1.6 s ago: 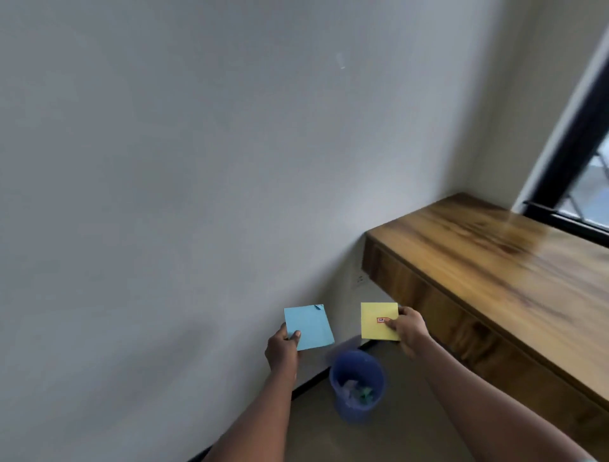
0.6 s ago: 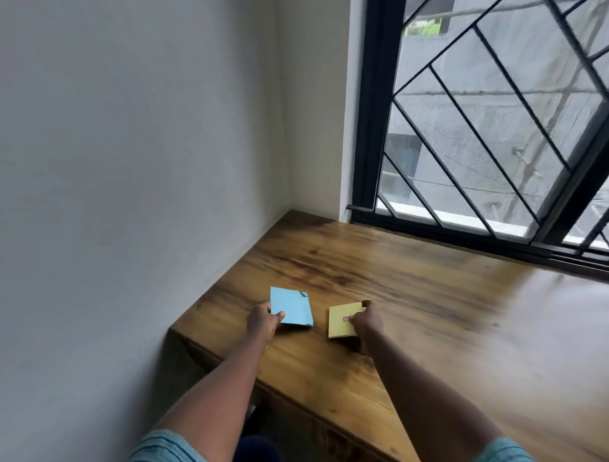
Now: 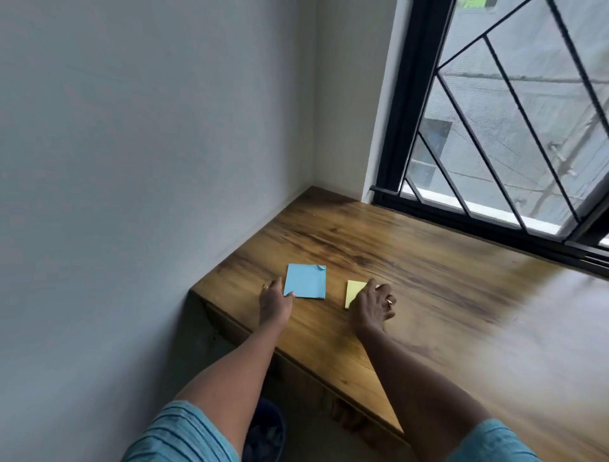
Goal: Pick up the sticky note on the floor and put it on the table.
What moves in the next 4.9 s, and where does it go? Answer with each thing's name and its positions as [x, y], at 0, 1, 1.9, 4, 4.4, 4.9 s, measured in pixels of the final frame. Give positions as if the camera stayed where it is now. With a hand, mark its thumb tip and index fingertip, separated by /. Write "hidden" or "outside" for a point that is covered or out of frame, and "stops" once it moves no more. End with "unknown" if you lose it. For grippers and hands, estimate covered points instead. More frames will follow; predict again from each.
left hand: [290, 291]/[275, 275] outside unknown
right hand: [368, 301]/[373, 284] outside unknown

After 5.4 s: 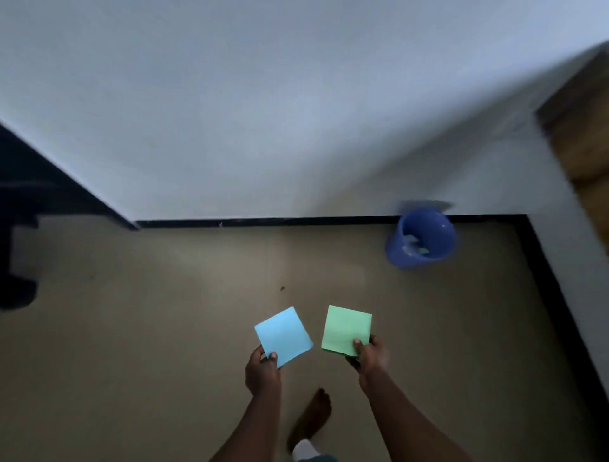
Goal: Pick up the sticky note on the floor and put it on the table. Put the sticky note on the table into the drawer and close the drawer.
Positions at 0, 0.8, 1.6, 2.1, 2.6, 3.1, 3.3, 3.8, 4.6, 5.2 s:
blue sticky note pad: [284, 336] [497, 163] outside outside outside stops
green sticky note pad: [346, 331] [594, 197] outside outside outside stops
wooden desk drawer: hidden outside outside outside outside outside outside [593, 261] [582, 258] [550, 267]
left hand: [274, 359]/[269, 351] [465, 171]/[462, 166] outside outside outside outside [603, 182]/[576, 204] [603, 193]/outside outside [578, 206]/[600, 196]
right hand: [354, 345]/[358, 337] [591, 217]/[600, 220] outside outside outside outside outside outside outside [606, 231]/[606, 236]

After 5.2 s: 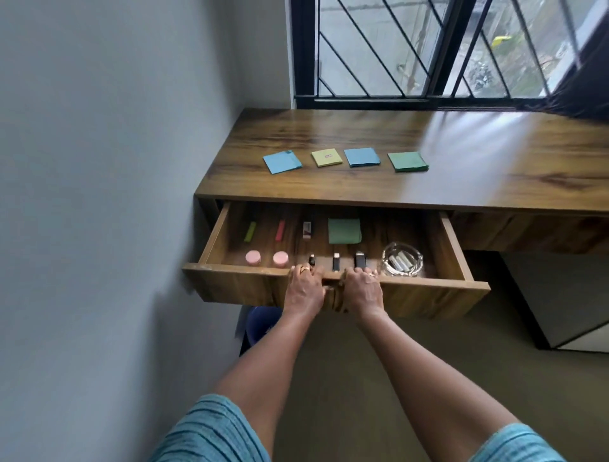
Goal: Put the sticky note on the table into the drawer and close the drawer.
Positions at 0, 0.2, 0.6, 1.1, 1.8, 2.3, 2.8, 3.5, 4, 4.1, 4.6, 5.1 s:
blue sticky note with curled corner: [283, 162] [283, 162] [283, 162] [283, 162] [283, 162] [283, 162] [285, 162] [269, 169] [280, 193] [293, 200] [341, 246] [363, 253]
yellow sticky note pad: [326, 157] [326, 157] [326, 157] [326, 157] [326, 157] [326, 157] [325, 156] [319, 178] [335, 204] [342, 204] [404, 289] [403, 301]
wooden desk drawer: [333, 267] [331, 270] [329, 285] [325, 305] [312, 295] stops
left hand: [327, 281]/[320, 263] [326, 289]/[322, 282] [326, 332]/[316, 326] [326, 382]/[311, 375] [315, 296]/[302, 305] [268, 173]/[260, 175] [280, 163]/[261, 154] [259, 172]/[245, 162] [270, 195]/[259, 192] [282, 202]/[270, 197] [331, 245]/[319, 237] [354, 256]/[348, 251]
right hand: [349, 277]/[348, 273] [352, 293]/[351, 293] [352, 332]/[351, 337] [357, 383]/[355, 385] [348, 307]/[356, 304] [327, 176]/[334, 177] [312, 162]/[328, 156] [316, 171]/[326, 170] [340, 200]/[346, 207] [345, 202]/[352, 206] [423, 291]/[426, 286] [422, 299]/[432, 297]

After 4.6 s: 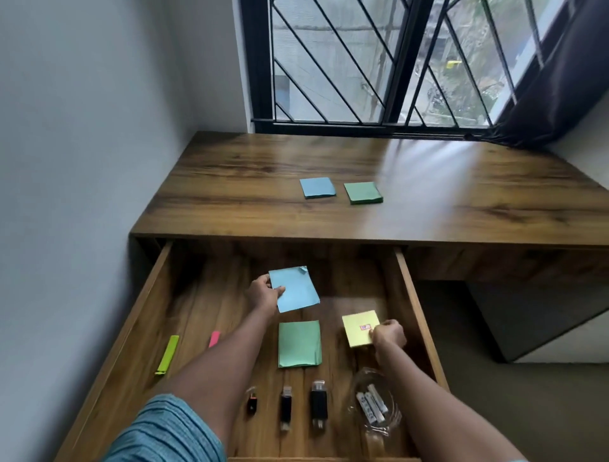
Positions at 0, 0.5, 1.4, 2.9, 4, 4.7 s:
blue sticky note with curled corner: [294, 289] [319, 292] [346, 286] stops
blue sticky note pad: [318, 188] [318, 188] [318, 188] [317, 203] [306, 204] [241, 278]
green sticky note pad: [364, 192] [364, 192] [364, 192] [359, 198] [331, 201] [288, 283]
left hand: [282, 289]/[271, 278] [309, 297]/[304, 291] [331, 266]/[329, 262] [312, 204]/[296, 195] [289, 200]/[297, 193] [222, 283]/[226, 274]
right hand: [378, 335]/[382, 329] [378, 342]/[389, 338] [380, 298]/[379, 288] [363, 206]/[380, 200] [342, 207]/[340, 205] [301, 287]/[300, 291]

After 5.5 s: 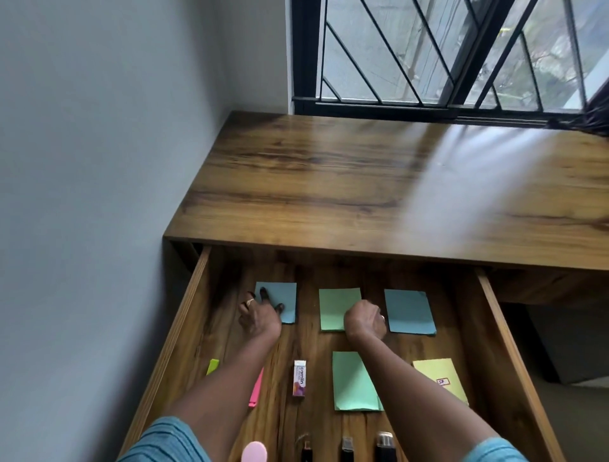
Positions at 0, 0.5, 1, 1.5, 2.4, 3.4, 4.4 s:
blue sticky note pad: [276, 302] [275, 301] [275, 319] [275, 319] [275, 319] hidden hidden
green sticky note pad: [340, 309] [339, 310] [346, 323] [346, 323] [346, 323] hidden hidden
wooden desk drawer: [319, 362] [319, 362] [319, 362] [319, 362] [321, 334] [327, 288] [330, 275]
left hand: [280, 304]/[264, 294] [277, 301]/[261, 289] [291, 369]/[279, 353] outside outside [298, 270]/[303, 282] [316, 245]/[317, 251]
right hand: [363, 312]/[354, 320] [362, 321]/[370, 312] [398, 394]/[393, 387] outside outside [406, 304]/[422, 303] [416, 267]/[426, 273]

